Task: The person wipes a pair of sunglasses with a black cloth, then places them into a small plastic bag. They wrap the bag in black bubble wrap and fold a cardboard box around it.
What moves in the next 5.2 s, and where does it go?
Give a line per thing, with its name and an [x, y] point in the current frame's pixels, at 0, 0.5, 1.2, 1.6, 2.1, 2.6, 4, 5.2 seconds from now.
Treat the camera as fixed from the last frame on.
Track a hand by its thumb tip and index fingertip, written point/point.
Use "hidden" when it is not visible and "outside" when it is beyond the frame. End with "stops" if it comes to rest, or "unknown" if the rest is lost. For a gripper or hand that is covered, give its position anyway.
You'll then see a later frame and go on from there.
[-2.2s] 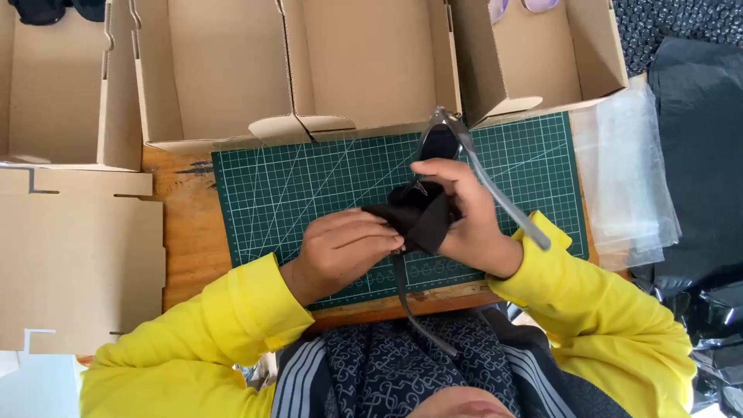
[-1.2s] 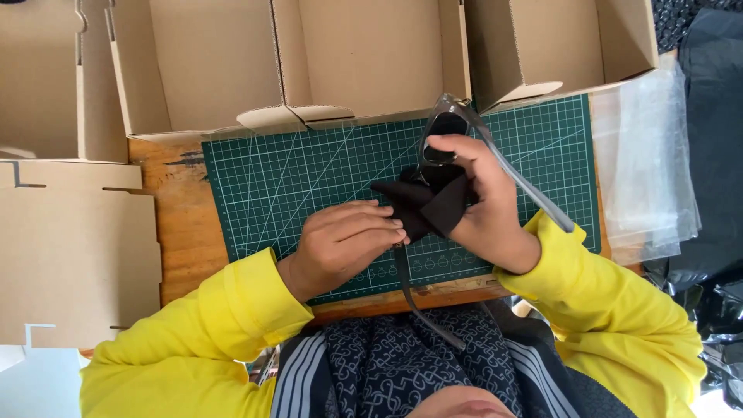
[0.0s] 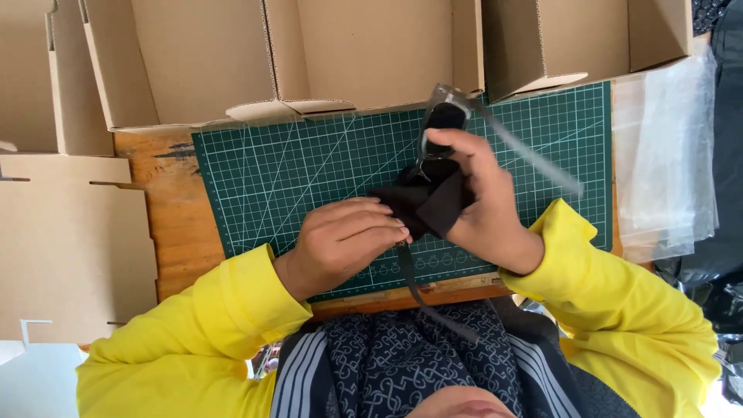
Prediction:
gray-framed sunglasses: [430, 166] [429, 166] [430, 165] [429, 166] [435, 164] [404, 151] [388, 204] [392, 222]
black cloth: [426, 200] [423, 204] [425, 201] [420, 205] [429, 201] [466, 173] [462, 192] [433, 164]
left hand: [402, 235]/[408, 233] [402, 237]/[409, 235] [406, 241]/[405, 233] [407, 239]/[405, 233] [405, 242]/[404, 234] [370, 218]/[372, 216] [320, 238]/[327, 220] [345, 270]/[334, 261]
right hand: [411, 184]/[428, 128] [413, 198]/[428, 131] [409, 199]/[437, 133] [400, 209]/[424, 131] [416, 193]/[445, 120] [459, 158]/[479, 163] [565, 252]/[466, 183] [434, 168]/[482, 133]

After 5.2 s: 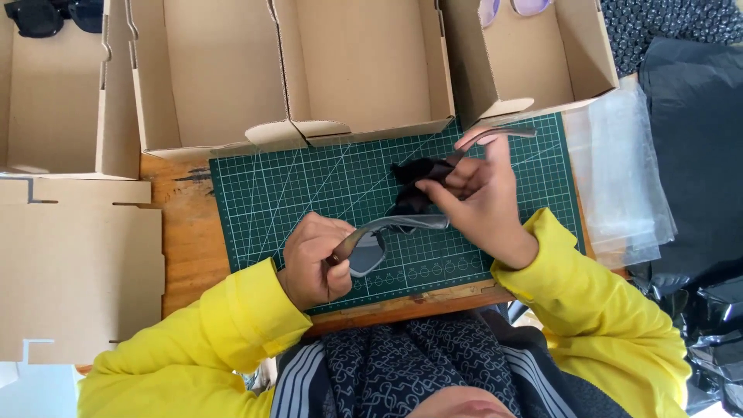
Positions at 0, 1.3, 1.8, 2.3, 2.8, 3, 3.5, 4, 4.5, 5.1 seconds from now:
gray-framed sunglasses: [387, 228] [393, 226] [392, 228] [389, 230] [385, 228] [384, 229] [390, 231] [384, 230] [384, 228] [404, 201]
black cloth: [419, 180] [438, 169] [499, 136] [431, 172] [449, 153] [417, 176] [451, 154] [416, 178] [503, 130] [414, 247]
left hand: [347, 265]/[336, 267] [354, 265]/[355, 248] [357, 267]/[358, 247] [359, 268]/[359, 248] [354, 274]/[356, 260] [357, 277]/[356, 258] [366, 278]/[364, 255] [363, 275]/[362, 251] [358, 273]/[356, 254] [388, 265]/[379, 240]
right hand: [421, 185]/[456, 152] [440, 172]/[490, 131] [487, 132]/[579, 112] [429, 169]/[466, 117] [453, 154]/[505, 108] [422, 180]/[449, 128] [455, 152]/[513, 102] [418, 177]/[450, 120] [500, 129]/[590, 96] [429, 251]/[430, 234]

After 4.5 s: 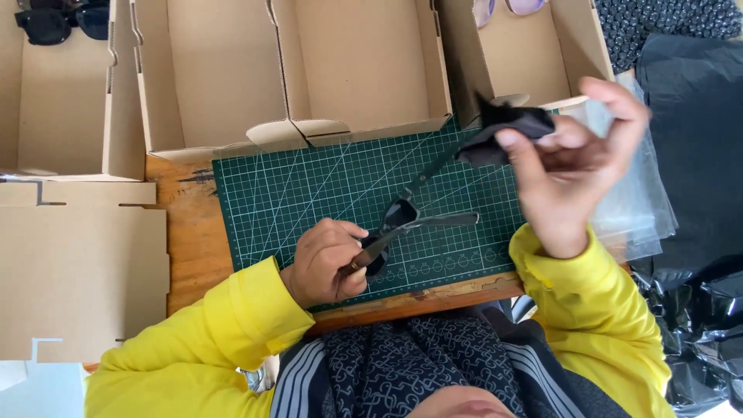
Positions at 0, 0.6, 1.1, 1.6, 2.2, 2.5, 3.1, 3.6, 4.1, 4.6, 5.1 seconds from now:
gray-framed sunglasses: [387, 231] [406, 203] [395, 214] [395, 219] [390, 221] [387, 216] stops
black cloth: [503, 132] [417, 249] [440, 266] [426, 260] [475, 249] [457, 252] [456, 249] [499, 207] [475, 226] [505, 217] [479, 228]
left hand: [361, 276]/[359, 257] [391, 268]/[382, 243] [416, 274]/[408, 248] [415, 277]/[404, 255] [424, 285]/[421, 260] [420, 276]/[415, 255] stops
right hand: [501, 131]/[589, 97] [432, 253]/[432, 236] [426, 253]/[497, 195] [437, 251]/[454, 190] [475, 251]/[491, 162] [455, 243]/[464, 181] [450, 248]/[458, 186] [489, 205]/[511, 138] [475, 229]/[481, 148] [497, 216]/[521, 136] [470, 222]/[493, 152]

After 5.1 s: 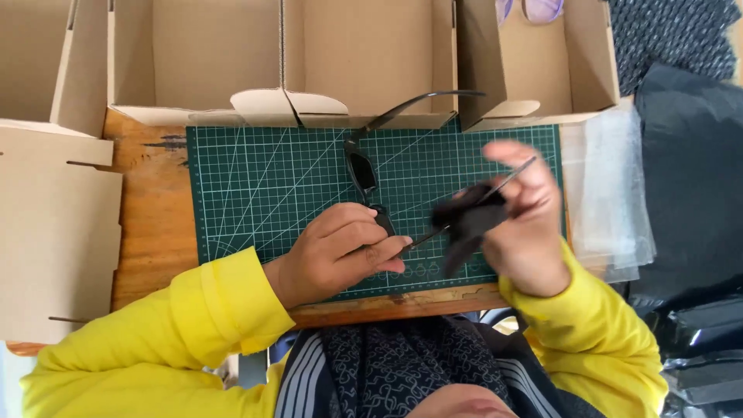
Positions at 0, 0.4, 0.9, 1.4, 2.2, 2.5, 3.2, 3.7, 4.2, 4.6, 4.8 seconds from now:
gray-framed sunglasses: [371, 199] [377, 199] [376, 197] [376, 195] [375, 193] [375, 192] [371, 190] [373, 191] [393, 203] [407, 220] [412, 224]
black cloth: [468, 222] [428, 255] [426, 251] [431, 247] [483, 219] [447, 244] [476, 221] [489, 214] [492, 157] [462, 162] [493, 155]
left hand: [406, 262]/[403, 243] [406, 264]/[406, 251] [405, 260]/[403, 247] [407, 259]/[404, 244] [408, 256]/[405, 241] [407, 258]/[402, 245] [404, 251]/[402, 237] [400, 253]/[400, 239] [349, 258]/[358, 224] [366, 277]/[372, 246] [372, 276]/[376, 253]
right hand: [461, 214]/[490, 148] [423, 261]/[437, 204] [423, 251]/[433, 201] [424, 250]/[439, 200] [474, 217]/[499, 169] [432, 245]/[449, 205] [471, 225]/[490, 178] [488, 200]/[512, 171] [499, 166]/[531, 160] [470, 157]/[513, 156] [496, 152]/[558, 154]

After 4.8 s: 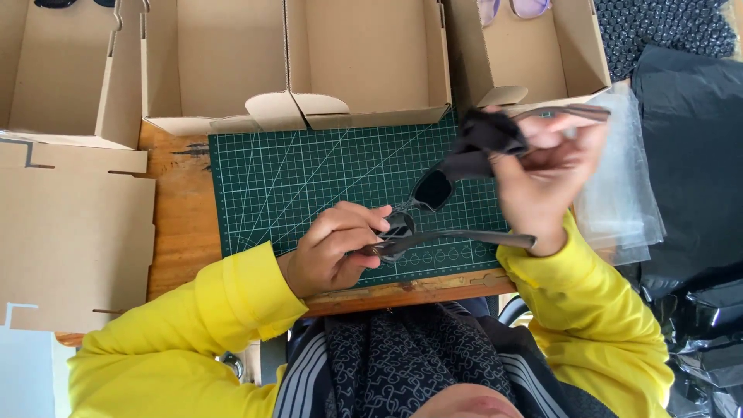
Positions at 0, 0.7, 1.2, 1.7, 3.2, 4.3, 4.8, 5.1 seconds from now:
gray-framed sunglasses: [410, 211] [394, 194] [393, 191] [408, 216] stops
black cloth: [484, 142] [457, 144] [468, 124] [470, 130] [455, 141] [502, 117] [441, 149] [517, 113]
left hand: [374, 262]/[377, 240] [364, 243]/[366, 220] [361, 242]/[361, 217] [384, 262]/[384, 234] [379, 261]/[382, 233] [370, 265]/[377, 235] [380, 258]/[383, 232] [373, 263]/[380, 237]
right hand: [488, 138]/[546, 134] [467, 143]/[497, 143] [477, 127]/[498, 149] [479, 128]/[535, 134] [454, 143]/[518, 106] [508, 120]/[574, 94] [445, 141]/[490, 94] [517, 107]/[593, 99]

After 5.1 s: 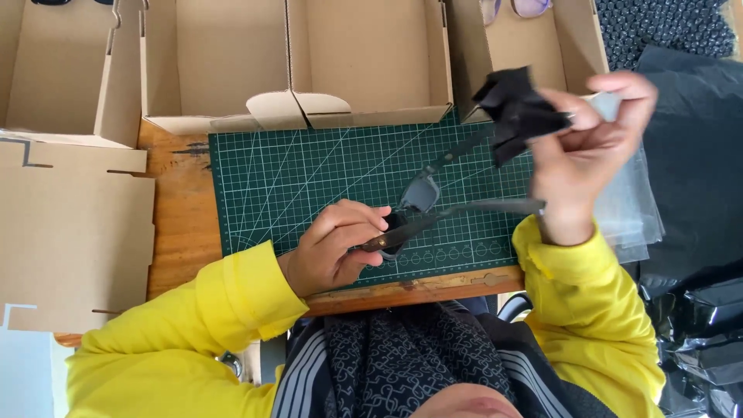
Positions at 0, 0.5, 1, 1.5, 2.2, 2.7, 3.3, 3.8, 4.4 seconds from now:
black cloth: [519, 111] [481, 128] [430, 159] [462, 139] [490, 124] [474, 133] [426, 163] [474, 137] [494, 125]
right hand: [519, 106]/[596, 98] [487, 124]/[547, 96] [430, 156]/[464, 107] [464, 140]/[516, 100] [489, 120]/[548, 95] [478, 117]/[531, 83] [424, 159]/[451, 114] [468, 136]/[529, 89] [493, 115]/[565, 82]

